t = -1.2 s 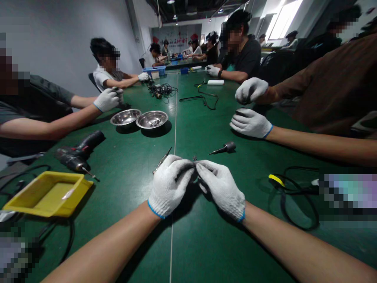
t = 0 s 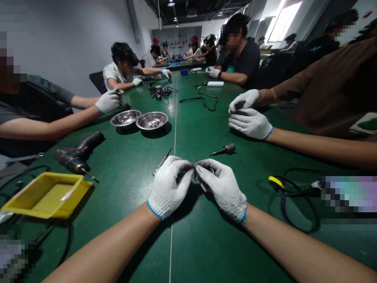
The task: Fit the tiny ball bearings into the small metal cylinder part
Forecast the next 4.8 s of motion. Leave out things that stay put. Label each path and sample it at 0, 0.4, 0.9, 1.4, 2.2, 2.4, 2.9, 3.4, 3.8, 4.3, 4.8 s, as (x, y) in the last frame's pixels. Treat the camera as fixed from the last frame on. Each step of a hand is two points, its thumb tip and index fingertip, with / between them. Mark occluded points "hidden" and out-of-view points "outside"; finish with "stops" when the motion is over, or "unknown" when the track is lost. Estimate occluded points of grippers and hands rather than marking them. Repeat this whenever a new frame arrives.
small metal cylinder part: (201, 181) (201, 181) (201, 181) (205, 169) (197, 172) (199, 175) (204, 172) (204, 174) (204, 175) stops
left hand: (191, 169)/(192, 169) (190, 169)/(192, 168) (190, 170)/(192, 170) (186, 168)/(190, 169) (183, 165)/(187, 167) (184, 166)/(188, 167) (194, 170)/(199, 171) (198, 173)/(202, 176) (198, 174)/(200, 177) (197, 176)/(200, 179) (193, 178)/(202, 181)
right hand: (191, 168)/(194, 171) (191, 166)/(193, 172) (192, 167)/(192, 173) (198, 178)/(201, 158) (186, 178)/(187, 163) (187, 178)/(192, 167) (191, 177)/(200, 163) (190, 180)/(197, 166) (189, 181)/(195, 167) stops

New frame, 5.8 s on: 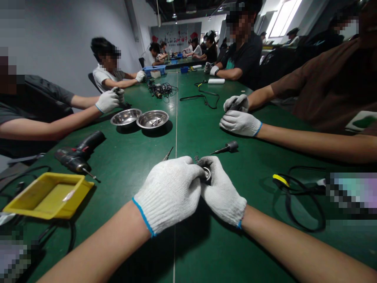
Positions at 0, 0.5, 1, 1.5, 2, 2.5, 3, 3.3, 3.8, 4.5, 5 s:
small metal cylinder part: (206, 175) (207, 174) (220, 163) (219, 160) (218, 160) (206, 179) stops
left hand: (194, 181)/(201, 182) (194, 181)/(201, 182) (190, 170)/(192, 158) (195, 175)/(193, 176) (185, 163)/(187, 162) (192, 164)/(194, 163) (192, 164)/(196, 165) (193, 165)/(197, 166) stops
right hand: (192, 179)/(197, 166) (194, 180)/(197, 166) (206, 159)/(213, 156) (207, 157)/(213, 154) (205, 158)/(209, 156) (193, 162)/(192, 167) (192, 164)/(194, 168) (193, 164)/(196, 172) (195, 163)/(198, 173) (196, 163)/(198, 173) (195, 164)/(196, 171)

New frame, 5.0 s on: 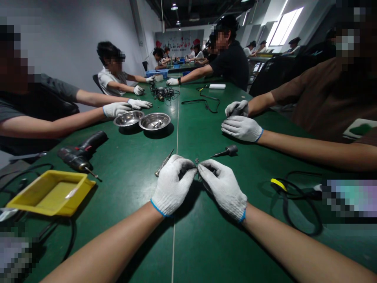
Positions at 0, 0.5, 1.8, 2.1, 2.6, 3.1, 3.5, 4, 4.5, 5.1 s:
small metal cylinder part: (205, 183) (206, 183) (205, 183) (205, 183) (211, 173) (210, 175) (209, 177) stops
left hand: (193, 168)/(195, 170) (193, 168)/(197, 169) (193, 168)/(197, 171) (193, 168)/(197, 170) (193, 168)/(197, 170) (196, 172)/(200, 174) (203, 177)/(209, 179) (202, 177)/(207, 179) (202, 178)/(204, 181) (206, 182)/(208, 184)
right hand: (196, 166)/(196, 173) (196, 166)/(197, 173) (195, 166)/(196, 173) (195, 165)/(196, 174) (217, 155)/(200, 161) (223, 158)/(199, 161) (221, 161)/(193, 161) (221, 163)/(192, 161) (218, 163)/(190, 161) (218, 163)/(192, 162)

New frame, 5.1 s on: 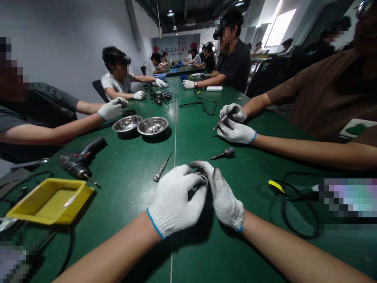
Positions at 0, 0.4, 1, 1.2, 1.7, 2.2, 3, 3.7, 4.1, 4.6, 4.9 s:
small metal cylinder part: (204, 181) (203, 183) (203, 184) (203, 185) (202, 185) (203, 185) (205, 187) (206, 189) stops
left hand: (203, 185)/(205, 187) (208, 192)/(202, 190) (205, 190)/(202, 189) (205, 191)/(202, 189) (205, 191)/(201, 191) (207, 190)/(200, 189) (207, 193)/(201, 192) (209, 195)/(202, 194) (209, 197)/(204, 194) stops
right hand: (214, 166)/(189, 166) (212, 168)/(188, 167) (210, 168)/(187, 169) (210, 168)/(186, 170) (210, 168)/(186, 171) (212, 167)/(187, 172) (213, 166)/(188, 173) (211, 168)/(187, 180) stops

